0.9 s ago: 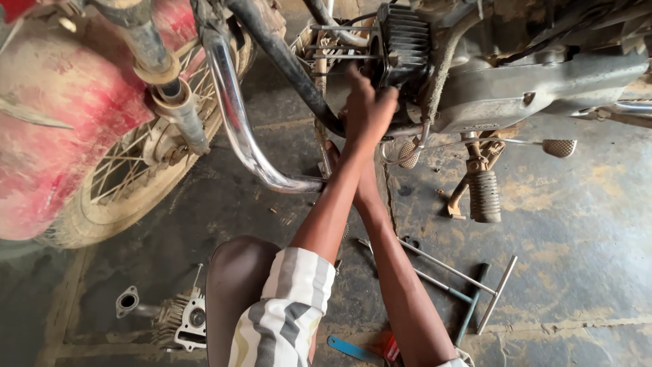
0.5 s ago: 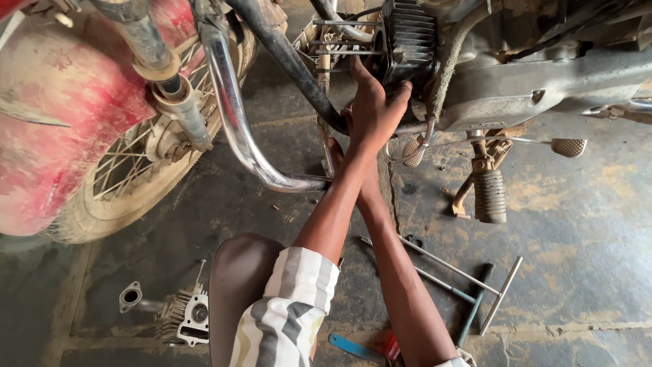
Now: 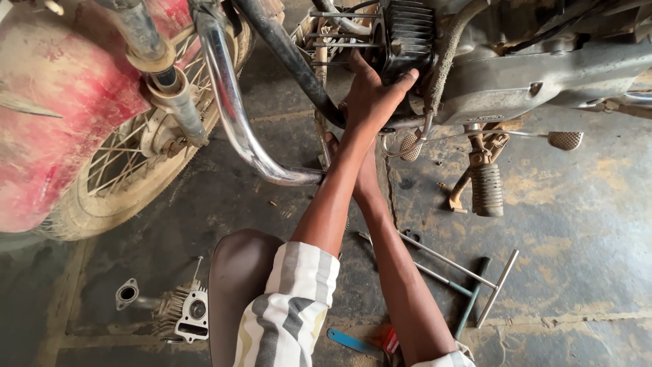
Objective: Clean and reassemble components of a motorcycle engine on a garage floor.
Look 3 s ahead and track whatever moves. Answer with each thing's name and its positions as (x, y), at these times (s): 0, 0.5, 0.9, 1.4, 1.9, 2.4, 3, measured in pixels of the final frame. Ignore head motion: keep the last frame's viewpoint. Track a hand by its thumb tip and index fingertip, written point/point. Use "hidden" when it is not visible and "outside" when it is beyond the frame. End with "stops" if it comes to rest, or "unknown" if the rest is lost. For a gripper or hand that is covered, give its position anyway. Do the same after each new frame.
left hand: (415, 74)/(350, 52) (419, 59)/(355, 48) (419, 59)/(351, 44) (392, 45)/(365, 41) (381, 53)/(366, 31) (379, 49)/(365, 28) (381, 45)/(364, 23)
right hand: (326, 137)/(347, 109) (327, 144)/(343, 114) (332, 145)/(345, 139) (328, 150)/(347, 129) (329, 145)/(349, 125) (328, 146)/(347, 124) (333, 150)/(350, 133)

